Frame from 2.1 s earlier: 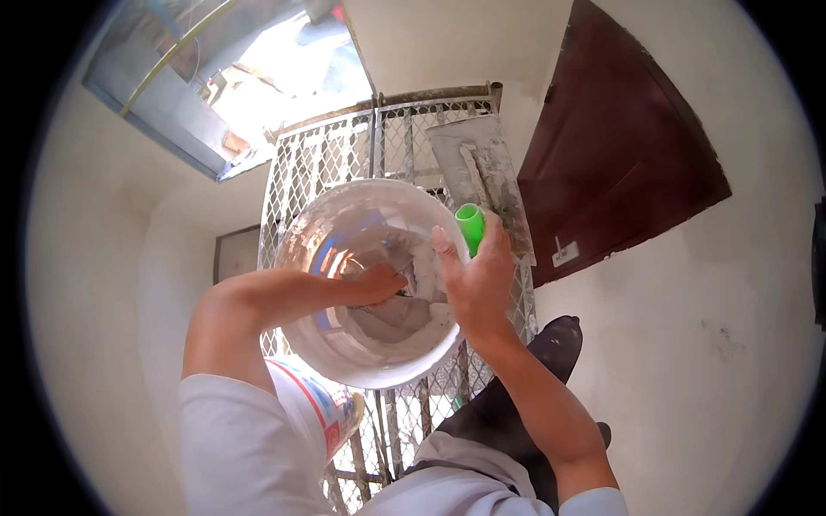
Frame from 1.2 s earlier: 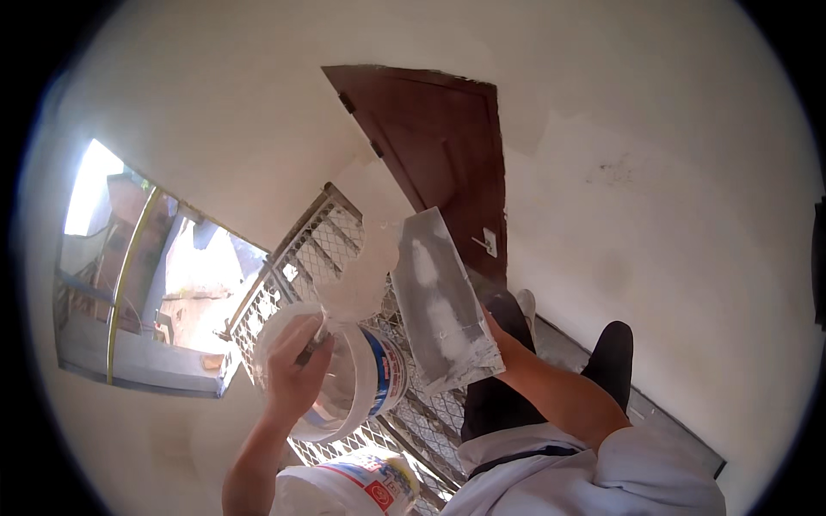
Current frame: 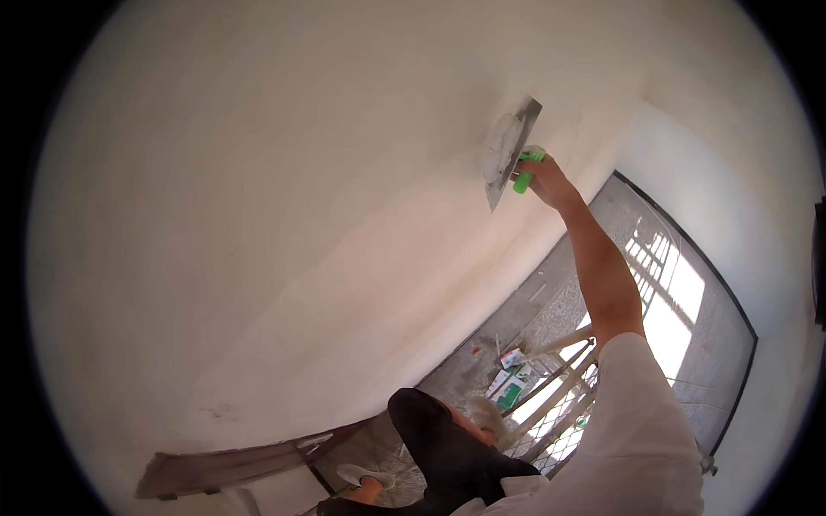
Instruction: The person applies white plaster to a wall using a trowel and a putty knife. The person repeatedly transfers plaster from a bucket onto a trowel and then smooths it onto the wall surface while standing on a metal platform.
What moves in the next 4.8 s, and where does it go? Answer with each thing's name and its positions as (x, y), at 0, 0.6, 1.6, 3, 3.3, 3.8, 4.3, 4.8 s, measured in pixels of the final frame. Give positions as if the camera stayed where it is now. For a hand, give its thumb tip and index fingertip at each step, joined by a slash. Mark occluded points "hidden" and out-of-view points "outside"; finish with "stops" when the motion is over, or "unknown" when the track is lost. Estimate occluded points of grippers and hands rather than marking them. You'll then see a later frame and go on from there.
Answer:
green-handled plastering trowel: (514, 155) (282, 323) (230, 402) (479, 22) (420, 318) (509, 152) (269, 222) (198, 440)
black-handled putty knife: (267, 512) (260, 498) outside (305, 358) (294, 376) (233, 409) (260, 436) outside
left hand: outside outside outside (320, 418)/(338, 422) (277, 404)/(302, 413) (261, 456)/(271, 465) (283, 473)/(290, 477) outside
right hand: (518, 165)/(512, 152) (299, 345)/(298, 327) (227, 415)/(229, 405) (483, 37)/(472, 21) (438, 307)/(436, 302) (517, 157)/(516, 152) (296, 247)/(298, 234) (211, 442)/(206, 437)

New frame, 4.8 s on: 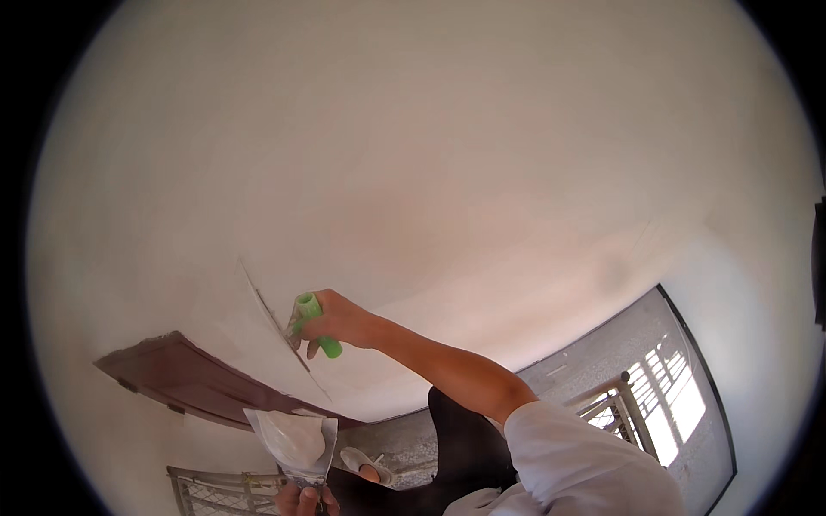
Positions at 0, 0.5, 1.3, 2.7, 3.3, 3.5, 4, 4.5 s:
green-handled plastering trowel: (287, 326) (560, 269) (426, 264) (363, 425) (276, 352) (272, 342) (168, 270) (174, 268)
black-handled putty knife: (298, 449) (339, 386) (347, 418) (324, 458) (313, 445) stops
left hand: (309, 488)/(324, 499) (345, 423)/(353, 438) (350, 455)/(353, 465) (312, 470)/(298, 457) (336, 464)/(344, 474) stops
right hand: (304, 333)/(296, 329) (563, 273)/(566, 268) (437, 281)/(440, 273) (370, 462)/(344, 440) (280, 378)/(276, 364) (277, 368)/(280, 360) (178, 298)/(185, 295) (169, 254)/(168, 232)

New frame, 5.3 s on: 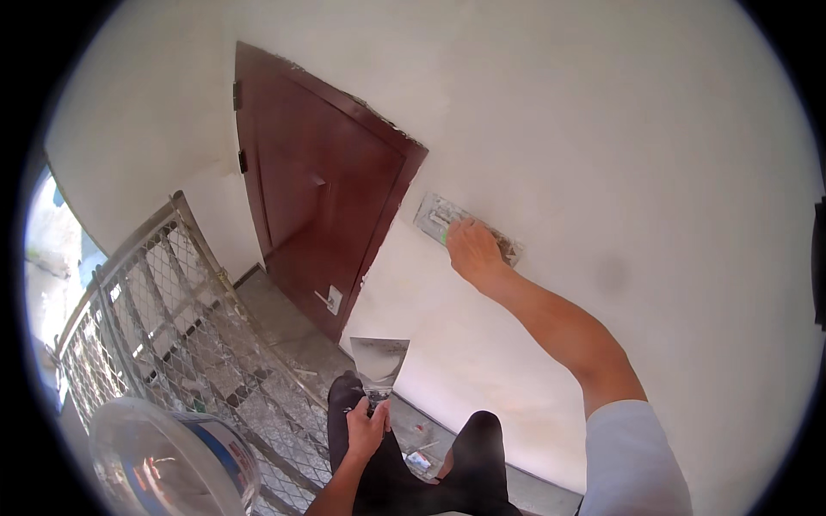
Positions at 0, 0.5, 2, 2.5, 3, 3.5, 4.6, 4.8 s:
green-handled plastering trowel: (467, 231) (444, 315) (486, 257) (676, 118) (577, 404) (678, 104) (537, 348) (594, 396)
black-handled putty knife: (378, 368) (391, 371) (289, 386) (304, 373) (529, 385) (432, 375) (469, 419) (537, 427)
left hand: (386, 401)/(380, 415) (387, 408)/(390, 420) (286, 451)/(283, 442) (301, 446)/(298, 445) (488, 447)/(495, 453) (418, 429)/(420, 436) (443, 457)/(439, 467) (501, 461)/(496, 475)
right hand: (460, 241)/(461, 237) (454, 312)/(456, 308) (472, 256)/(478, 253) (668, 93)/(662, 102) (591, 392)/(581, 376) (699, 121)/(706, 114) (548, 355)/(540, 345) (577, 410)/(572, 397)

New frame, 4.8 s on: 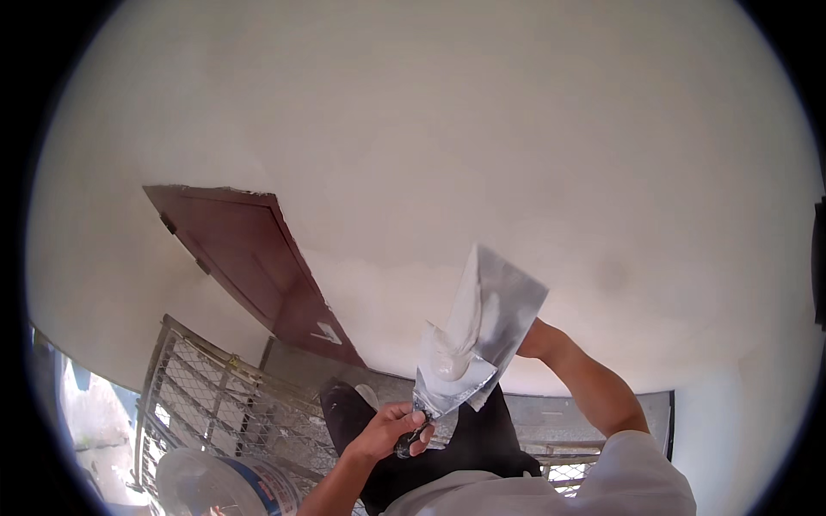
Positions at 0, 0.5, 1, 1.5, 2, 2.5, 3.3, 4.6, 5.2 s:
green-handled plastering trowel: (497, 322) (419, 284) (405, 169) outside (507, 337) (639, 325) (548, 274) (447, 338) (425, 342)
black-handled putty knife: (445, 374) (293, 382) (255, 381) (265, 381) (382, 377) (360, 342) (394, 370) (379, 370) (335, 375)
left hand: (414, 416)/(423, 430) (306, 427)/(310, 435) (268, 432)/(276, 446) (274, 438)/(290, 432) (378, 428)/(377, 428) (347, 385)/(349, 394) (392, 411)/(388, 420) (376, 416)/(374, 427) (350, 414)/(350, 422)
right hand: (482, 344)/(470, 333) (413, 295)/(423, 285) (376, 179)/(391, 173) outside (513, 346)/(509, 340) (638, 327)/(640, 327) (543, 292)/(551, 287) (459, 352)/(452, 344) (422, 371)/(419, 368)

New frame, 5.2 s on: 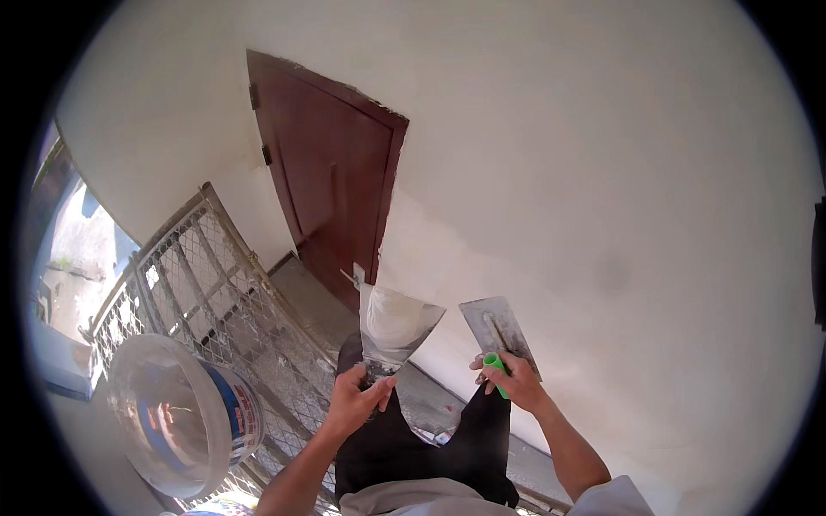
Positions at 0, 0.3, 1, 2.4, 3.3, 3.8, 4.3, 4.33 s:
green-handled plastering trowel: (499, 341) (491, 271) (467, 217) stops
left hand: (390, 379)/(383, 386) (396, 363)/(394, 370) stops
right hand: (485, 367)/(478, 363) (461, 289)/(469, 288) (441, 235)/(452, 228) stops

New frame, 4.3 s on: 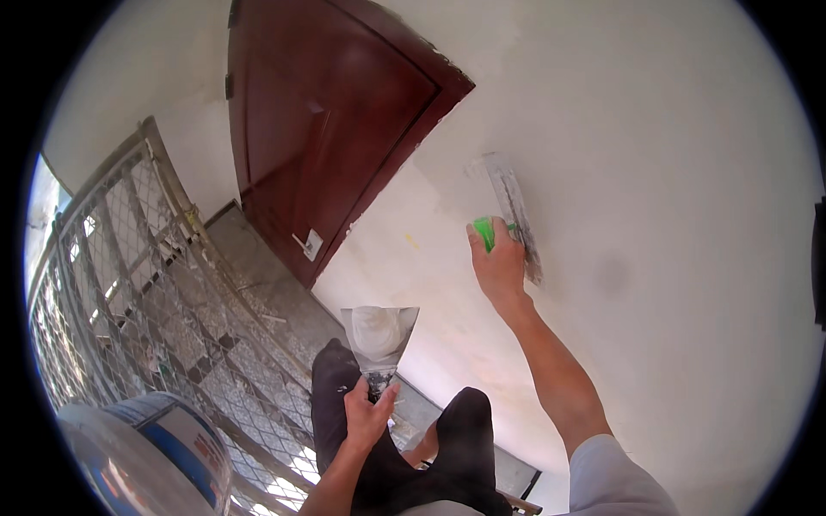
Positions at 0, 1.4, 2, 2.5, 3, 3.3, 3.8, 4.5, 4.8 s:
green-handled plastering trowel: (511, 219) (515, 220) (504, 224) (510, 221) (510, 229) (503, 233) (501, 297) (473, 287) (447, 220)
black-handled putty knife: (379, 342) (378, 341) (377, 341) (377, 341) (381, 341) (379, 341) (361, 305) (347, 301) (414, 359)
left hand: (395, 385)/(384, 390) (397, 385)/(387, 387) (397, 385)/(387, 387) (396, 385)/(386, 388) (399, 386)/(390, 387) (397, 385)/(387, 387) (360, 362)/(349, 364) (334, 346)/(325, 345) (410, 398)/(402, 402)
right hand: (471, 232)/(484, 227) (467, 230)/(481, 228) (465, 233)/(478, 236) (472, 231)/(486, 239) (474, 241)/(486, 245) (465, 246)/(478, 250) (470, 340)/(478, 324) (433, 308)/(439, 277) (418, 238)/(429, 233)

